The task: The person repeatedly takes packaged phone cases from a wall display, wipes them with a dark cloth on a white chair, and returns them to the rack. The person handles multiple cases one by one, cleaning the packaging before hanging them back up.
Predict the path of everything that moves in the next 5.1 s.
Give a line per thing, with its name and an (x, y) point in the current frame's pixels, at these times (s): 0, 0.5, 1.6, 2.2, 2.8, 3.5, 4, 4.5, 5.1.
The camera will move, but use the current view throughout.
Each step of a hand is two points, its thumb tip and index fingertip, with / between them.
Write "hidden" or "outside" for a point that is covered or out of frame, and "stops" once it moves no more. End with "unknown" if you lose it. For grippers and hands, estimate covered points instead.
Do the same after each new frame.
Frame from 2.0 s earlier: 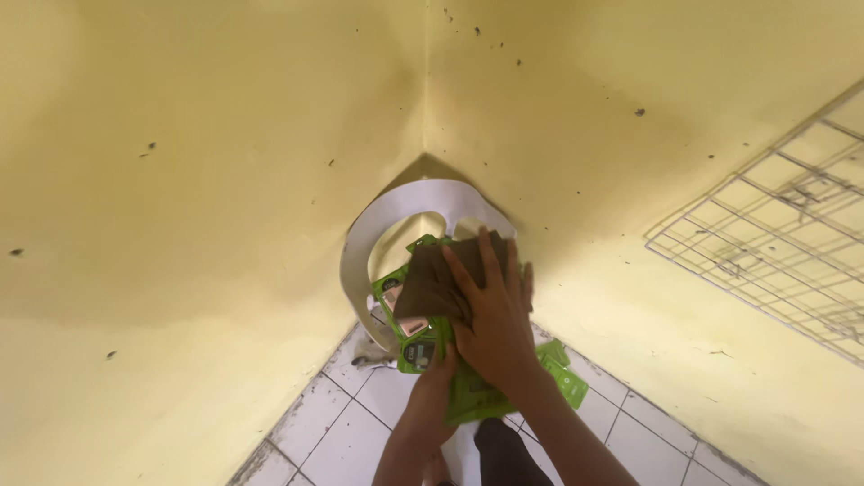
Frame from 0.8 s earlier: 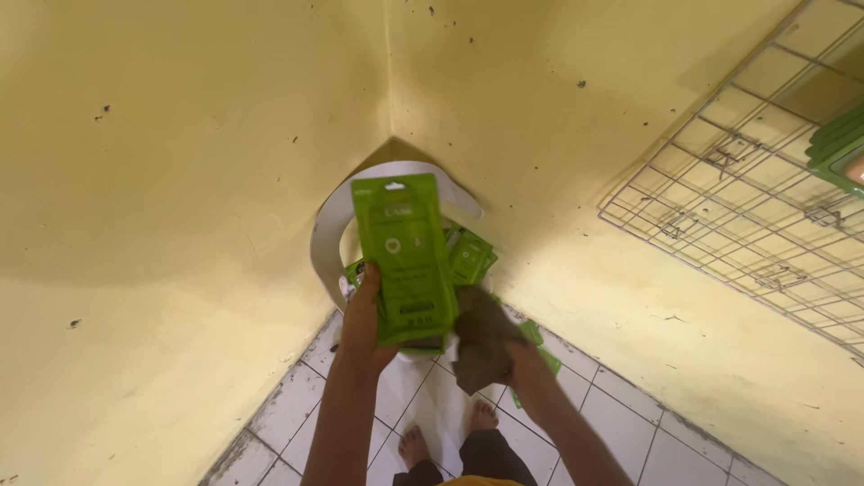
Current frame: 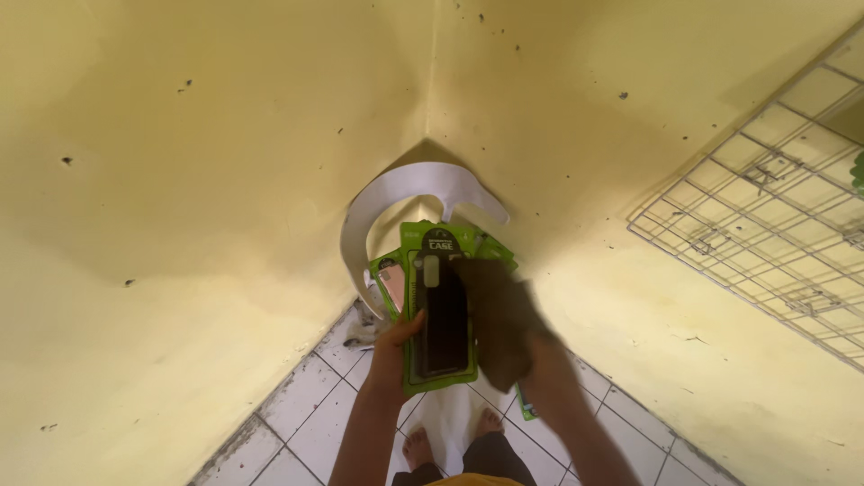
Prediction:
dark cloth: (499, 320) (427, 250) (469, 317) (449, 287) (423, 276) stops
black phone case in green packaging: (440, 309) (435, 322) (403, 283) (445, 295) (460, 300) (688, 456) outside outside hidden
left hand: (418, 311)/(436, 294) (413, 300)/(439, 277) (381, 282)/(383, 282) (426, 289)/(427, 292) (440, 293)/(444, 295) (647, 449)/(649, 441) outside outside unknown
right hand: (520, 356)/(517, 328) (420, 299)/(410, 235) (479, 299)/(474, 300) (463, 276)/(462, 273) (482, 293)/(474, 297) outside outside outside unknown

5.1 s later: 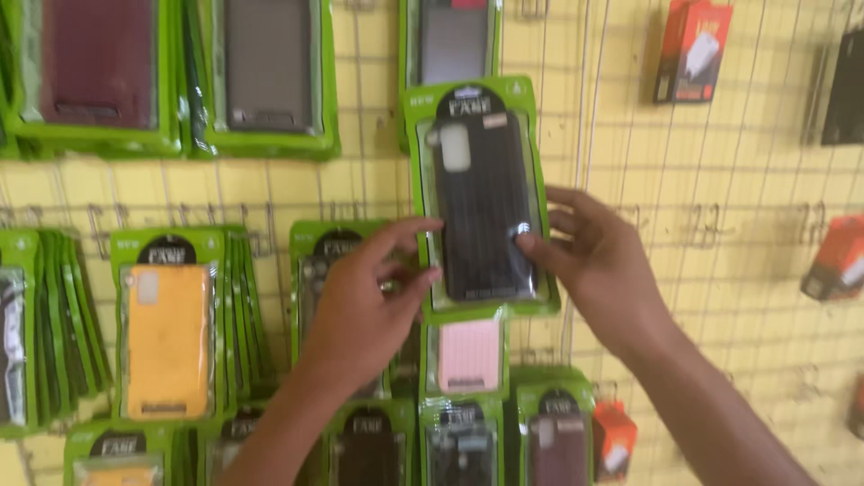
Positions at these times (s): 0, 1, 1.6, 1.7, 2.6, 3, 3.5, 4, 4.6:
black phone case in green packaging: (482, 200) (469, 49) hidden hidden hidden hidden hidden hidden hidden
left hand: (436, 280)/(440, 228) (430, 111)/(431, 51) (432, 350)/(420, 303) (434, 484)/(419, 430) unknown
right hand: (526, 241)/(531, 199) (501, 82)/(512, 69) (563, 336)/(554, 299) (569, 435)/(549, 408) outside outside outside outside outside

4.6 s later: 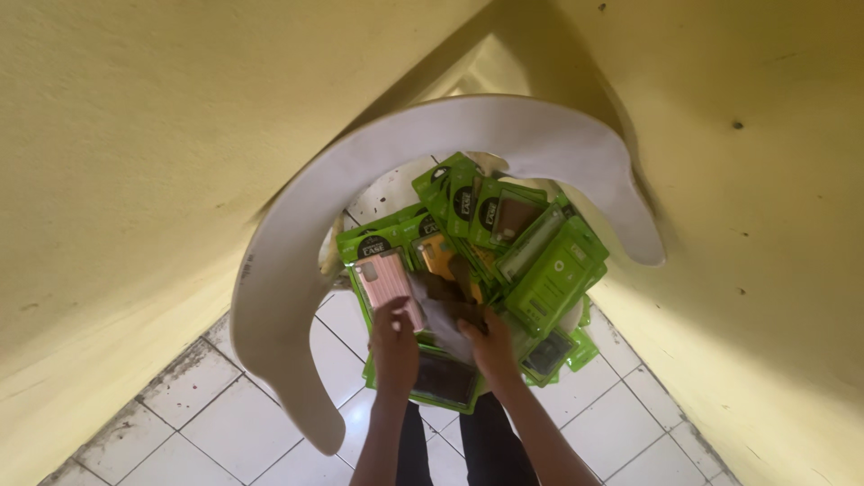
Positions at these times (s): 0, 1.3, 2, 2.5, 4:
dark cloth: (450, 311) (580, 418) outside outside outside
peach phone case in green packaging: (555, 278) (500, 331) outside outside outside
left hand: (407, 312)/(410, 296) (501, 363)/(492, 310) outside unknown
right hand: (465, 322)/(470, 311) (607, 461)/(614, 422) unknown

